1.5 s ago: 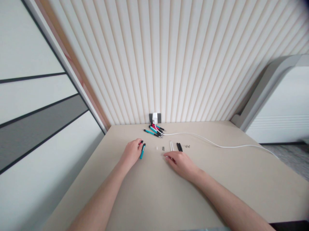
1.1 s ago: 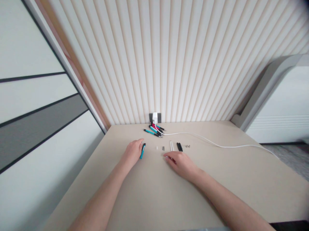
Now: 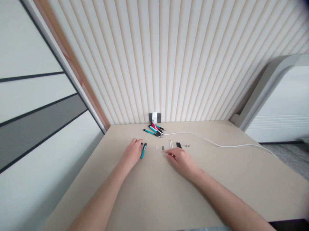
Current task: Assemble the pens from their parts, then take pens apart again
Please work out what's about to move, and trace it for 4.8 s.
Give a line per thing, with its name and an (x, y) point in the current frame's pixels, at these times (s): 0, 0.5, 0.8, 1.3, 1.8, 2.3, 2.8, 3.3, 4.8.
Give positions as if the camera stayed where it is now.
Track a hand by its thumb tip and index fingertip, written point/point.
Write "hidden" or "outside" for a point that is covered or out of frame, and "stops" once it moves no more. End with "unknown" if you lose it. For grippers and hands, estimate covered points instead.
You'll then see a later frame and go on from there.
left hand: (140, 145)/(144, 141) (145, 149)/(145, 146) (145, 148)/(145, 145) (148, 145)/(150, 142) (165, 158)/(167, 155) (154, 149)/(156, 147) (154, 149)/(156, 149) (154, 149)/(157, 148) (150, 145)/(152, 147)
right hand: (168, 156)/(165, 154) (167, 155)/(165, 154) (167, 155)/(165, 154) (167, 155)/(166, 150) (165, 154)/(165, 148) (167, 154)/(165, 149) (167, 155)/(164, 153) (167, 155)/(164, 155) (159, 135)/(157, 135)

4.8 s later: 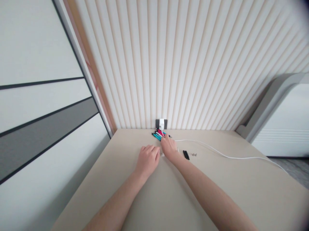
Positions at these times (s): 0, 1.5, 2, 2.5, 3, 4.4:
teal pen barrel: (157, 137) (167, 157) stops
left hand: (158, 151)/(159, 153) (169, 160)/(169, 158) (169, 161)/(169, 159) stops
right hand: (165, 141)/(163, 141) (179, 155)/(177, 166) (179, 160)/(177, 160) (178, 160)/(178, 161) (178, 160)/(177, 159) (179, 158)/(180, 167)

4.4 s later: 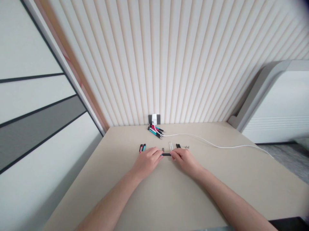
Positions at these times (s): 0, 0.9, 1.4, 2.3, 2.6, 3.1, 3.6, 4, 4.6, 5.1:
black pen grip: (167, 155) (165, 153) (165, 154) (164, 152) (164, 154) (164, 154) (167, 155) (167, 155) (167, 155) (174, 150)
silver pen tip: hidden (170, 153) (170, 154) (191, 147) (189, 147) (188, 148) hidden hidden hidden hidden
right hand: (171, 152)/(173, 161) (172, 152)/(171, 159) (171, 154)/(168, 154) (193, 147)/(189, 144) (192, 149)/(187, 144) (191, 148)/(186, 142) (172, 156)/(169, 156) (171, 156)/(169, 156) (173, 153)/(170, 154) (177, 148)/(177, 155)

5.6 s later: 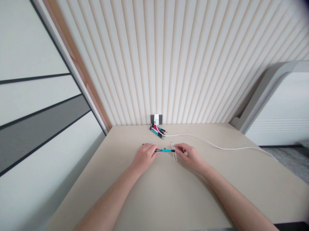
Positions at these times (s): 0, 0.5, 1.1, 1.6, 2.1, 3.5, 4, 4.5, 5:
teal pen barrel: (164, 151) (161, 146) (160, 147) (166, 152) (169, 160) (166, 153) stops
black pen grip: (174, 151) (178, 144) (183, 142) (179, 146) (177, 147) (175, 151) (180, 151) (180, 150) (181, 148)
white ink refill: hidden (171, 145) (174, 143) (169, 148) (168, 151) (163, 147) stops
left hand: (159, 153)/(158, 152) (157, 150)/(156, 150) (157, 150)/(156, 150) (163, 155)/(163, 152) (166, 162)/(165, 160) (163, 156)/(161, 155) stops
right hand: (177, 151)/(174, 149) (181, 145)/(179, 145) (186, 140)/(184, 141) (182, 143)/(180, 145) (179, 146)/(178, 141) (179, 146)/(176, 146) (178, 152)/(175, 150) (179, 151)/(177, 149) (177, 147)/(174, 147)

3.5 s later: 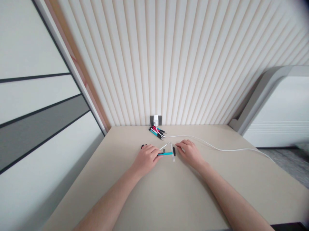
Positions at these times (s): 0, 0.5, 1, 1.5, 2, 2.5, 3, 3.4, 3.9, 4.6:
teal pen barrel: (165, 154) (165, 154) (165, 154) (166, 155) (170, 161) (157, 144) stops
black pen grip: (174, 151) (179, 152) (179, 151) (180, 149) hidden hidden hidden hidden hidden hidden
white ink refill: (163, 148) (163, 148) (163, 148) (164, 148) (167, 152) (154, 136) (153, 136) (154, 136) stops
left hand: (162, 157)/(160, 156) (162, 157)/(160, 156) (162, 157)/(160, 156) (163, 158)/(161, 156) (166, 163)/(165, 162) (155, 147)/(154, 148) stops
right hand: (178, 147)/(175, 146) (177, 153)/(174, 150) (178, 152)/(176, 149) (176, 148)/(173, 147) (174, 146)/(171, 148) (172, 147)/(173, 153) (169, 150)/(169, 152) (169, 152)/(169, 155) (167, 152)/(167, 154) (165, 153)/(161, 152)

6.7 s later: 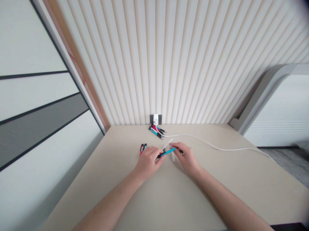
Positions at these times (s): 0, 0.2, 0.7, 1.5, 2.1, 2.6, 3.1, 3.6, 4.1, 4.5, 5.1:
teal pen barrel: (167, 153) (171, 158) (171, 160) (162, 150) (157, 147) (163, 152) (165, 154) (162, 149) (140, 137) (137, 144) (137, 147)
white ink refill: (167, 144) (170, 147) (179, 147) (173, 151) (172, 149) (172, 147) stops
left hand: (165, 156)/(164, 156) (168, 162)/(167, 161) (168, 162)/(165, 163) (160, 153)/(158, 154) (155, 149)/(153, 152) (160, 155)/(159, 155) (164, 155)/(162, 153) (158, 147)/(157, 146) (138, 138)/(137, 132) (133, 139)/(135, 133) (138, 147)/(139, 146)
right hand: (173, 149)/(169, 146) (171, 152)/(165, 149) (179, 146)/(175, 146) (177, 156)/(173, 156) (172, 161)/(169, 158) (172, 155)/(169, 152) (170, 156)/(168, 155) (170, 158)/(166, 158) (171, 157)/(167, 154) (171, 156)/(168, 155) (171, 157)/(167, 157)

